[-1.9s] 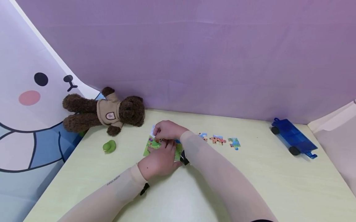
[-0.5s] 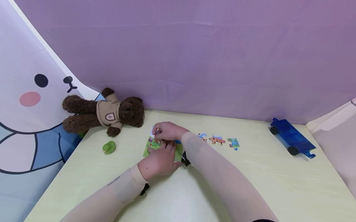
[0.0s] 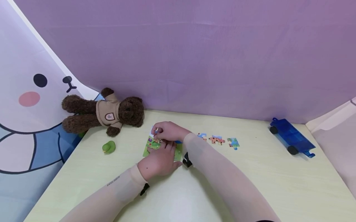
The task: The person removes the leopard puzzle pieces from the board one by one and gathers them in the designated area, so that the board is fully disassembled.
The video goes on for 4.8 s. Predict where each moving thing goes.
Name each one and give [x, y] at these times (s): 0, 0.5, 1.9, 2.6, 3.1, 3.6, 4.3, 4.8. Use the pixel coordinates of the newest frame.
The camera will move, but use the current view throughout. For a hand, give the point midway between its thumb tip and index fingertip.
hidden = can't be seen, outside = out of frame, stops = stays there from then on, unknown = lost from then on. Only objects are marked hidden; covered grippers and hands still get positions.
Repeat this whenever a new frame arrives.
puzzle piece with purple bug and leopard cheek: [152, 139] [153, 138] [195, 126] [202, 148] [201, 149] stops
right hand: [152, 137] [151, 136] [192, 121] [200, 144] [199, 146] [199, 148] [200, 147] [194, 135]

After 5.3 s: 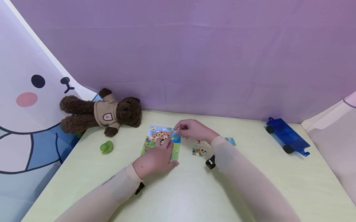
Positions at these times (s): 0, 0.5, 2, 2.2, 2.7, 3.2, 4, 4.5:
small white stick: [178, 129] [168, 129] hidden hidden hidden hidden hidden [170, 128]
left hand: [175, 152] [175, 157] [177, 165] stops
right hand: [175, 132] [163, 134] [162, 138] [162, 138] [161, 137] [161, 137] [161, 134] [160, 132]

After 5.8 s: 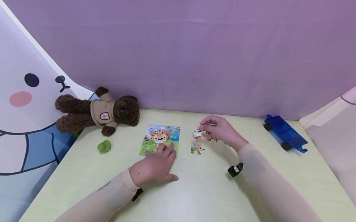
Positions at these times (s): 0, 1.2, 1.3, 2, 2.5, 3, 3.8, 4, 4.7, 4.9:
puzzle piece with leopard nose: [199, 133] [211, 150] stops
small white stick: hidden hidden hidden hidden [210, 132] [199, 122] hidden hidden [180, 127] hidden
right hand: [199, 127] [209, 145] [210, 145] [210, 144] [200, 136] [189, 126] [195, 140] [194, 137] [172, 130] [169, 133]

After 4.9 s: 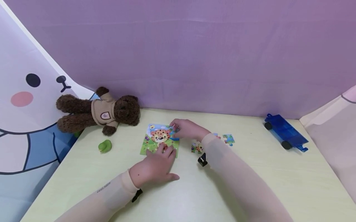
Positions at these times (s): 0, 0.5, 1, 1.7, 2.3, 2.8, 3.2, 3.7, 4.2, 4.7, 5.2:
blue and green puzzle piece with leopard tail: [175, 139] [175, 139] [173, 139] [173, 140] [174, 140] [173, 139] [173, 138] [182, 134] [210, 138] [229, 148] [230, 151]
right hand: [170, 132] [168, 140] [168, 141] [167, 138] [167, 137] [168, 137] [168, 136] [180, 131] [207, 135] [227, 146] [229, 150]

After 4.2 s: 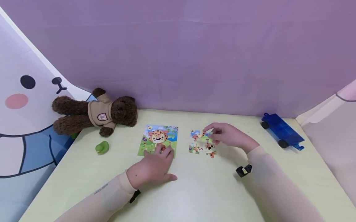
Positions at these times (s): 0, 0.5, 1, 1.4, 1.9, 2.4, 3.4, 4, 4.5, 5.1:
blue and green puzzle piece with leopard tail: [207, 138] [226, 147] [228, 150] [227, 151] [227, 152] [227, 152] hidden [227, 152] stops
small white stick: hidden hidden hidden hidden hidden hidden [176, 127] [148, 130] hidden hidden
right hand: [205, 135] [224, 146] [227, 150] [229, 150] [229, 150] [229, 150] [176, 129] [148, 137] [147, 141] [150, 144]

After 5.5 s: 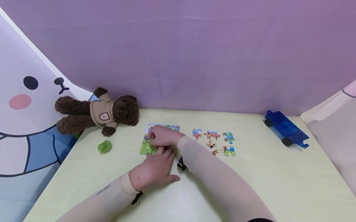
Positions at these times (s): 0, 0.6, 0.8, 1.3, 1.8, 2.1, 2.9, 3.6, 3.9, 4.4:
green corner puzzle piece: [146, 149] [146, 149] [146, 149] [146, 149] [147, 148] [146, 148] [148, 145] [166, 135] [182, 133] [194, 147]
small white stick: hidden hidden hidden hidden hidden hidden hidden [171, 123] [186, 123] [200, 133]
right hand: [151, 143] [152, 138] [153, 139] [151, 140] [151, 141] [149, 142] [146, 141] [166, 129] [181, 128] [194, 141]

